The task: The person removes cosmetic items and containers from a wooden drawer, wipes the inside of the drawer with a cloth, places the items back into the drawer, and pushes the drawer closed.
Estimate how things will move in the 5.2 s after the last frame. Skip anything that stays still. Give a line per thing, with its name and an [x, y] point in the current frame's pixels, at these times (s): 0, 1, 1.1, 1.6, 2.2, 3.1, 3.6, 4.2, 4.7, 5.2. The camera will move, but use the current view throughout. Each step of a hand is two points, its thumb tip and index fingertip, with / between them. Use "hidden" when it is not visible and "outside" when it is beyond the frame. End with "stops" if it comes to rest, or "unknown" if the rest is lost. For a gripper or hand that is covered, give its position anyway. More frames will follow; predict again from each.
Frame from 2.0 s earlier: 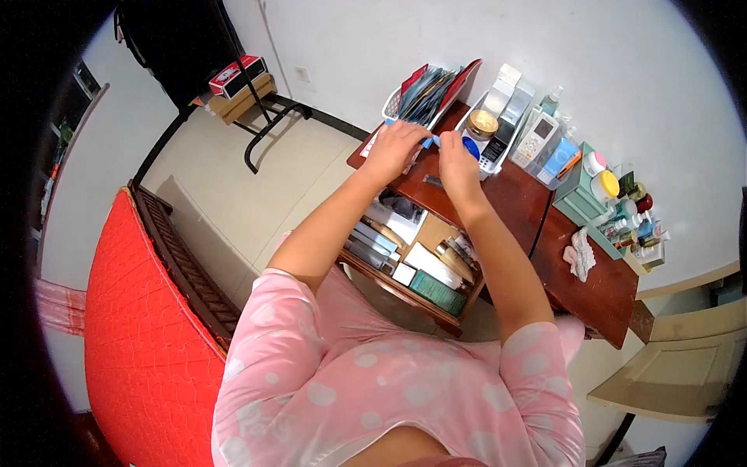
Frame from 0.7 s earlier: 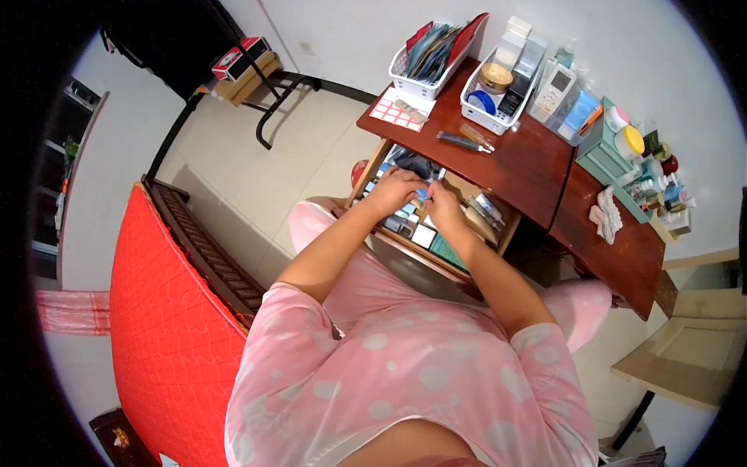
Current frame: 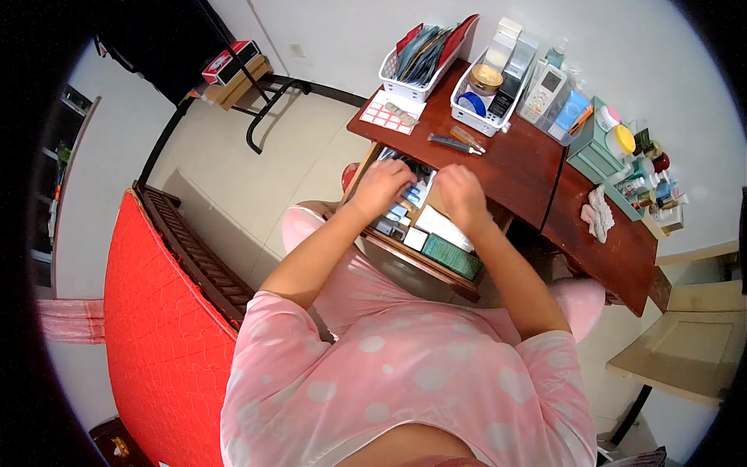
light blue cosmetic tube: [409, 193] hidden hidden hidden [395, 181] stops
dark gray cosmetic tube: [453, 144] [457, 155] [455, 159] [432, 186] [436, 187] hidden hidden hidden hidden hidden
small amber tube: [466, 138] [466, 138] [467, 139] [467, 200] [440, 206] hidden hidden hidden hidden hidden
small beige tube: [400, 114] [400, 114] [400, 114] [400, 114] [400, 114] [400, 114] [400, 114] [400, 114] [399, 119] [405, 130]
left hand: [407, 187]/[412, 180] [442, 158]/[448, 146] [437, 161]/[443, 150] [420, 190]/[417, 176] [433, 194]/[428, 183] [417, 208]/[419, 202] [383, 136]/[381, 120] [376, 130]/[373, 117] [371, 113]/[365, 105] [378, 133]/[372, 116]
right hand: [444, 185]/[438, 180] [479, 150]/[484, 149] [480, 153]/[484, 151] [480, 211]/[484, 206] [454, 201]/[454, 198] [435, 212]/[427, 197] [418, 156]/[411, 139] [403, 149]/[403, 128] [402, 150]/[403, 129] [414, 146]/[422, 132]

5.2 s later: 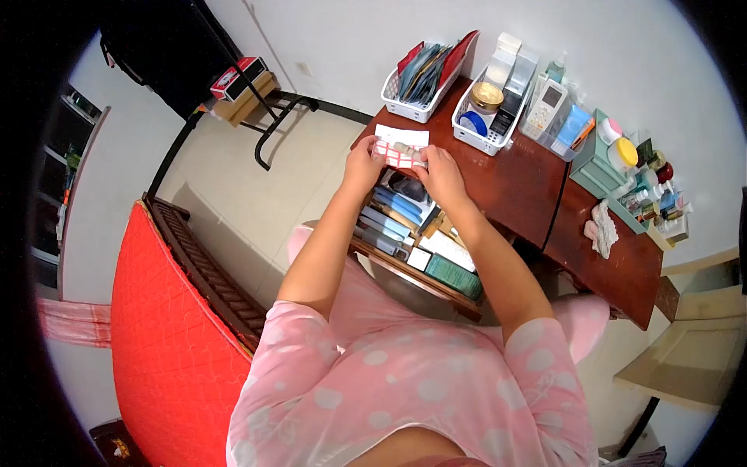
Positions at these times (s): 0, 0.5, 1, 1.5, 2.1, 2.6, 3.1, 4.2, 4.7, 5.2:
red and white label sheet: [400, 147] [381, 164] [406, 217] [410, 221] [407, 221] [407, 221] [407, 221] hidden hidden hidden
small beige tube: [407, 151] [421, 172] [457, 232] [437, 224] [431, 209] hidden hidden hidden hidden hidden
wooden drawer: [423, 239] [423, 239] [423, 239] [423, 239] [423, 239] [426, 238] [429, 226] [438, 216] [445, 209] [452, 213]
left hand: [381, 154]/[375, 137] [363, 176]/[362, 158] [382, 219]/[387, 212] [383, 230]/[388, 214] [399, 276]/[404, 261] [401, 281]/[405, 273] [409, 267]/[410, 258] [417, 227]/[439, 183] [431, 208]/[438, 182] [436, 193]/[437, 178]
right hand: [417, 167]/[424, 153] [431, 179]/[433, 169] [465, 243]/[468, 239] [442, 231]/[447, 227] [431, 226]/[426, 217] [434, 269]/[437, 263] [435, 284]/[440, 271] [474, 253]/[495, 210] [484, 231]/[494, 208] [492, 213]/[492, 203]

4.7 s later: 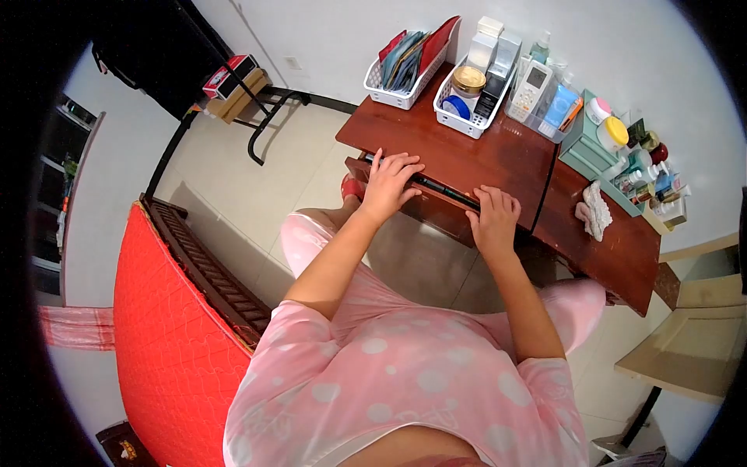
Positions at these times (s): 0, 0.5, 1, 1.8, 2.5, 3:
wooden drawer: [432, 194] [439, 198] [447, 197] [447, 197] hidden hidden
crumpled white and pink cloth: [593, 211] [593, 211] [593, 211] [558, 194] [530, 146] [512, 125]
left hand: [416, 192]/[421, 166] [421, 178]/[420, 162] [419, 180]/[421, 161] [437, 177]/[448, 170] [510, 166]/[518, 155] [503, 158]/[506, 141]
right hand: [470, 214]/[478, 190] [477, 196]/[476, 185] [470, 200]/[476, 188] [548, 207]/[548, 197] [520, 163]/[520, 144] [508, 150]/[499, 123]

